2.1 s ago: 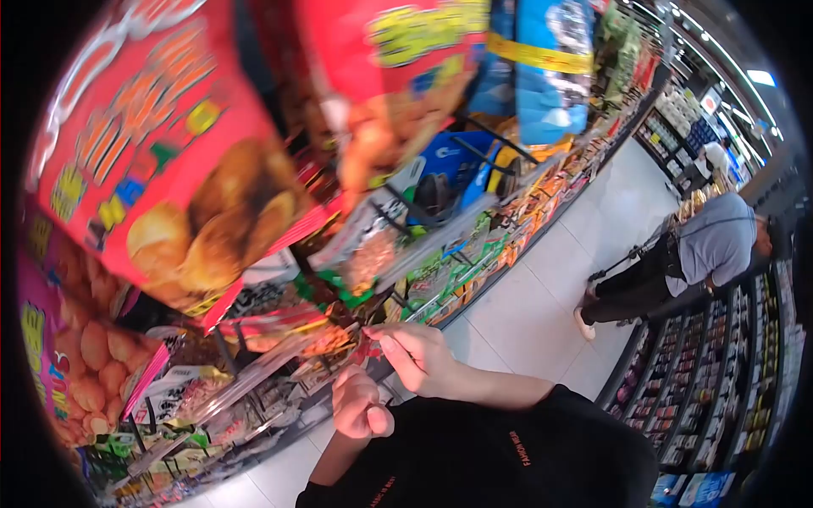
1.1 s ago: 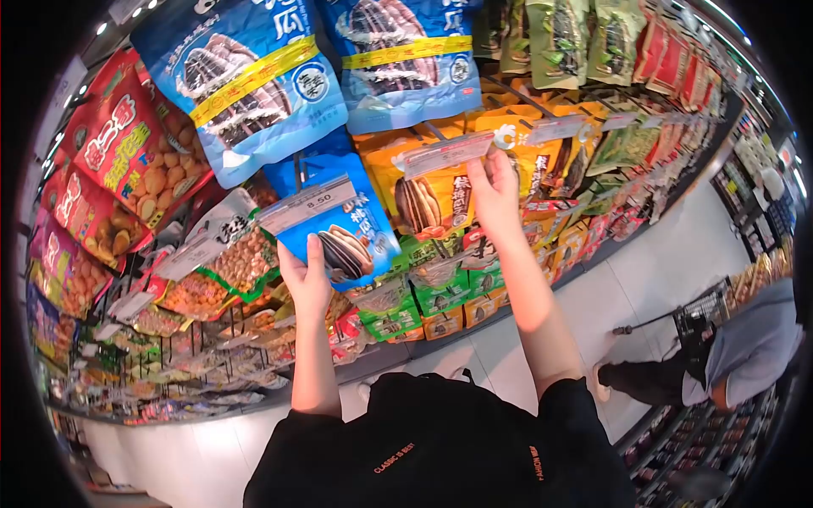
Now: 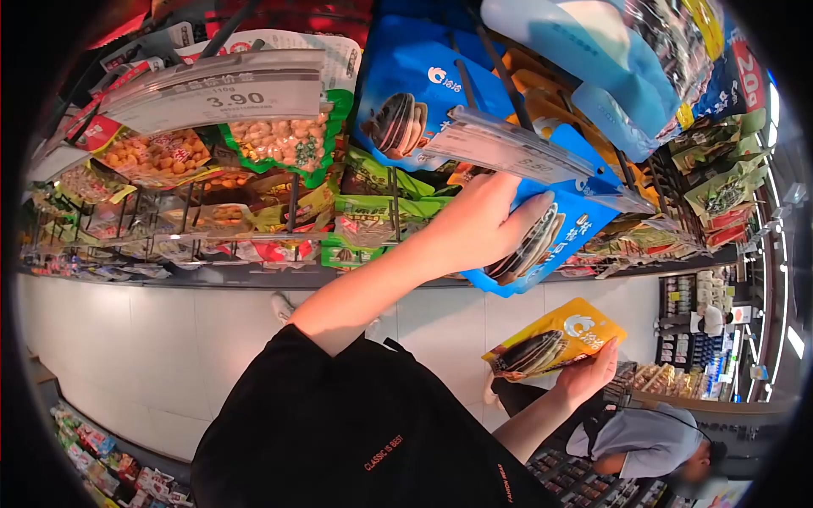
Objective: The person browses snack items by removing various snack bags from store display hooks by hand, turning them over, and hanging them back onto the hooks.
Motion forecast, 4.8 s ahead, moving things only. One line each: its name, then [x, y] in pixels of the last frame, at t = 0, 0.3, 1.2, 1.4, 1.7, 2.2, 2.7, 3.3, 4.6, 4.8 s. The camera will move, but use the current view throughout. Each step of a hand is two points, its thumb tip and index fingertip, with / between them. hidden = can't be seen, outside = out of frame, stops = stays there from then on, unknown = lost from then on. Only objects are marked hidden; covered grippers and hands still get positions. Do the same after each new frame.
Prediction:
blue sunflower seed bag: [546, 226] [558, 229] [563, 222] [542, 200] [574, 178] stops
yellow sunflower seed bag: [554, 340] [544, 342] [531, 339] [513, 324] [455, 244] [459, 159] [486, 160] [480, 145] [415, 173] [415, 173]
left hand: [545, 205]/[544, 174] [559, 200]/[561, 176] [561, 194]/[560, 175] [533, 198]/[532, 180] [416, 210]/[431, 198] [413, 122]/[413, 132] [422, 123]/[397, 148] [410, 123]/[389, 141] [564, 315]/[550, 320] [582, 312]/[571, 315]
right hand: [617, 342]/[607, 332] [611, 348]/[596, 342] [606, 333]/[588, 324] [598, 319]/[582, 304] [536, 221]/[518, 211] [536, 167]/[529, 149] [556, 186]/[546, 158] [516, 171]/[510, 159] [563, 330]/[561, 325] [582, 319]/[581, 314]

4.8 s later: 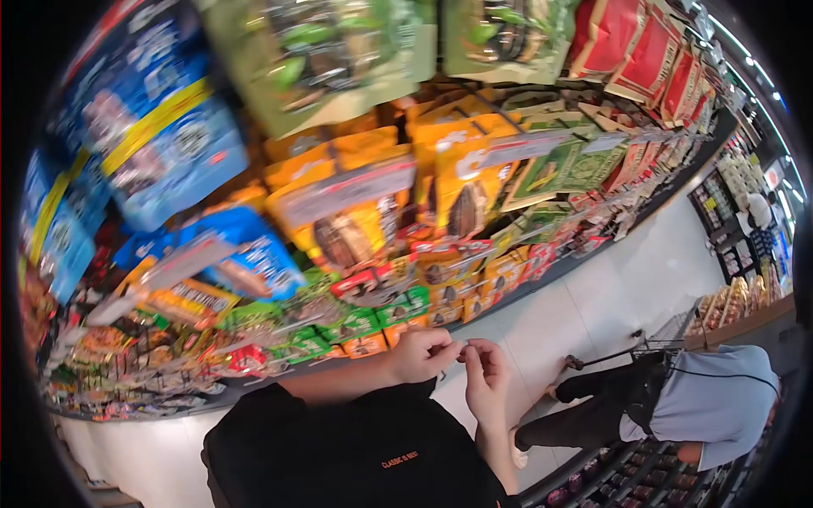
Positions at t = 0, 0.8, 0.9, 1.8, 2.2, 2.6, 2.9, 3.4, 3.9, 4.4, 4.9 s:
green bag with seed picture: [544, 175] [544, 175] [544, 175] [558, 179] [584, 200] [591, 193] [612, 172] [625, 162] [631, 160] [629, 152] [621, 132]
green patterned seed bag: [593, 168] [593, 168] [593, 168] [589, 157] [618, 184] [630, 221] [639, 226] [639, 215] [634, 219] stops
left hand: [457, 346]/[444, 355] [581, 240]/[577, 237] [586, 224]/[584, 214] [547, 156]/[547, 151] [568, 171]/[571, 173] [575, 164]/[575, 166] [599, 154]/[598, 164] [610, 143]/[608, 148] [612, 139]/[611, 145] [606, 142]/[605, 152] [605, 140]/[603, 154]
right hand: [470, 353]/[468, 346] [591, 249]/[593, 241] [610, 232]/[613, 219] [629, 150]/[625, 153] [647, 158]/[639, 160] [667, 192]/[661, 194] [671, 190]/[665, 197] [662, 177]/[657, 182] [653, 180]/[649, 186] [656, 184]/[651, 188] [651, 186]/[647, 194]

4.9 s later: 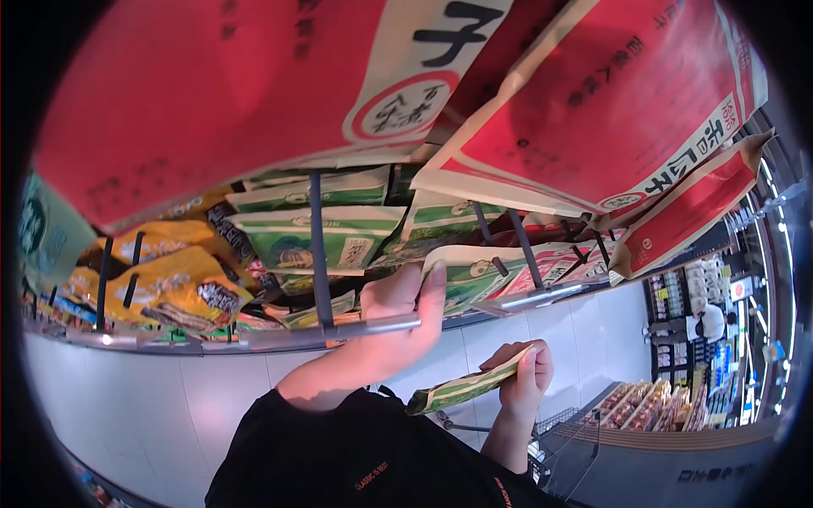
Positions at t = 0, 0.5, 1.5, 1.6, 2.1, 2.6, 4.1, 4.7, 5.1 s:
green bag with seed picture: [470, 277] [442, 271] stops
green patterned seed bag: [473, 384] [424, 355] [338, 316] [340, 316] [340, 307] [347, 314] [295, 274] stops
left hand: [443, 271]/[425, 295] [317, 331]/[356, 305] [248, 297]/[256, 311] [247, 294]/[259, 305] [251, 292]/[255, 308] [256, 296]/[255, 314] [253, 302]/[225, 275] [361, 409]/[358, 403] [464, 376]/[453, 387]
right hand: [532, 349]/[520, 357] [499, 332]/[487, 336] [390, 289]/[382, 283] [391, 291]/[383, 279] [390, 277]/[380, 260] [398, 274]/[389, 292] [370, 293]/[391, 256] [408, 365]/[416, 347] [506, 372]/[506, 363]

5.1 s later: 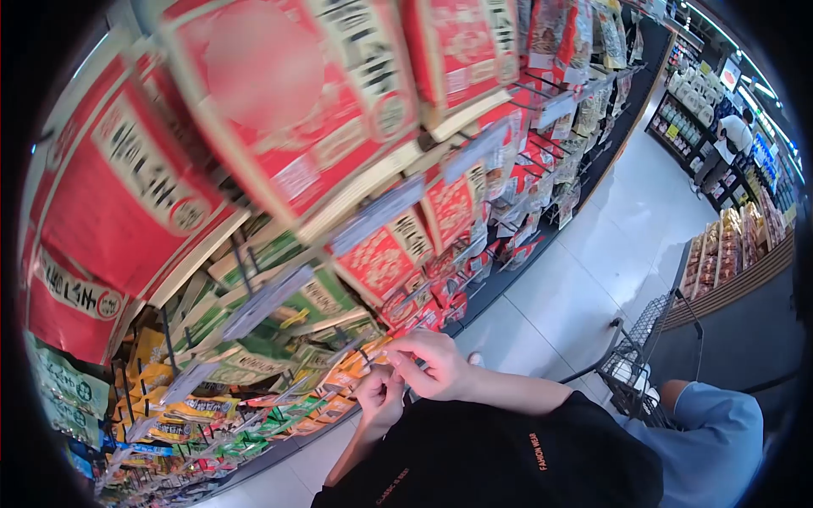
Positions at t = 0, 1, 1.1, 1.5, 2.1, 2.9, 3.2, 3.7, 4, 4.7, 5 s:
left hand: [396, 370]/[393, 385] [575, 273]/[576, 273] [580, 268]/[581, 269] [606, 223]/[607, 225] [615, 188]/[616, 192] [624, 164]/[623, 168] [635, 157]/[633, 160] [630, 168]/[629, 170] [606, 187]/[606, 191] [545, 281]/[556, 290] [528, 309]/[542, 316]
right hand: [398, 356]/[391, 348] [583, 253]/[581, 246] [587, 249]/[584, 242] [607, 204]/[606, 202] [616, 170]/[613, 169] [626, 149]/[623, 149] [633, 150]/[630, 150] [630, 158]/[626, 160] [610, 180]/[608, 182] [560, 225]/[565, 232] [540, 240]/[544, 247]

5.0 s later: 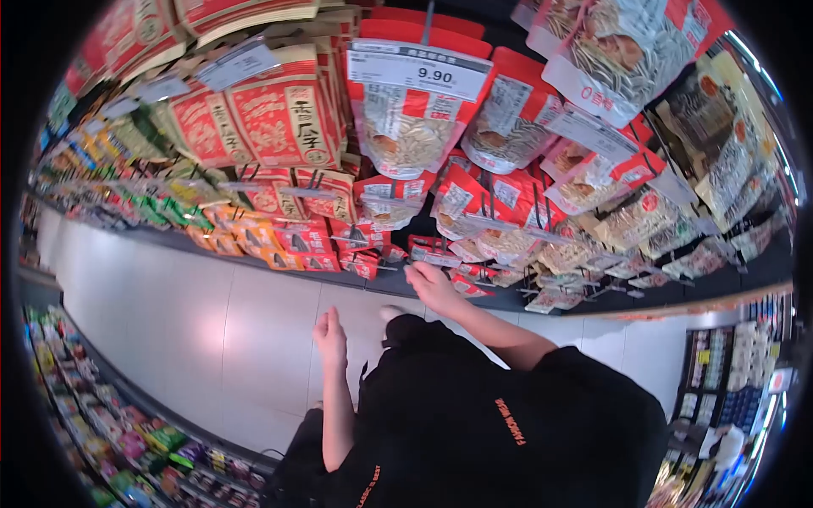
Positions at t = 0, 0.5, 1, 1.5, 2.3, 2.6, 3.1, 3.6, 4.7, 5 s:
red and clear seed pouch: [409, 117] [409, 117] [409, 117] [409, 117] [409, 117] [409, 117] [402, 127] [412, 120] [475, 204] [589, 214]
red and clear seed pouch: [600, 175] [600, 175] [600, 175] [600, 175] [600, 175] [600, 175] [604, 174] [607, 209] [597, 280] [608, 289]
left hand: [335, 309]/[340, 329] [263, 284]/[263, 303] [240, 225]/[234, 243] [279, 250]/[268, 265] [406, 266]/[392, 272] [397, 167]/[360, 127] [375, 69]/[365, 65] [362, 83]/[364, 72] [438, 146]/[443, 142] [588, 164]/[586, 161]
right hand: [410, 268]/[412, 280] [326, 230]/[331, 233] [300, 218]/[304, 223] [328, 273]/[335, 280] [492, 296]/[497, 298] [645, 219]/[659, 204] [649, 179]/[653, 165] [660, 193]/[654, 183] [642, 264]/[633, 257] [650, 275]/[643, 267]

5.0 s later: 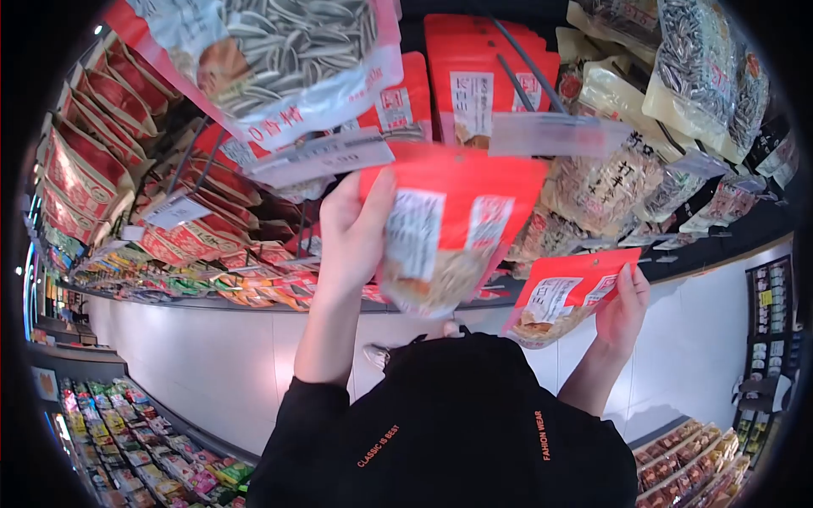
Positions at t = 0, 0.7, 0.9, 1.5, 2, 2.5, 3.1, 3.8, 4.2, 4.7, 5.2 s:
red and clear seed pouch: [447, 229] [518, 201] [520, 203] [497, 164] [421, 176] stops
red and clear seed pouch: [568, 296] [574, 316] [572, 312] [518, 298] [438, 273] [263, 238] [248, 223] [251, 201] [265, 193] [263, 210] [263, 210]
left hand: [389, 175]/[405, 165] [462, 131]/[475, 130] [465, 133]/[478, 132] [452, 100]/[462, 109] [311, 210]/[361, 200] [200, 240]/[207, 226] [186, 222]/[200, 217] [206, 192]/[214, 192] [248, 238]/[228, 214] [250, 292]/[228, 289] [305, 328]/[296, 342]
right hand: [624, 269]/[610, 258] [641, 300]/[629, 287] [637, 297]/[624, 286] [586, 266]/[568, 255] [487, 242]/[472, 234] [252, 197]/[247, 206] [248, 210]/[250, 208] [261, 177]/[265, 174] [291, 214]/[308, 195] [302, 299]/[307, 292] [317, 339]/[323, 341]

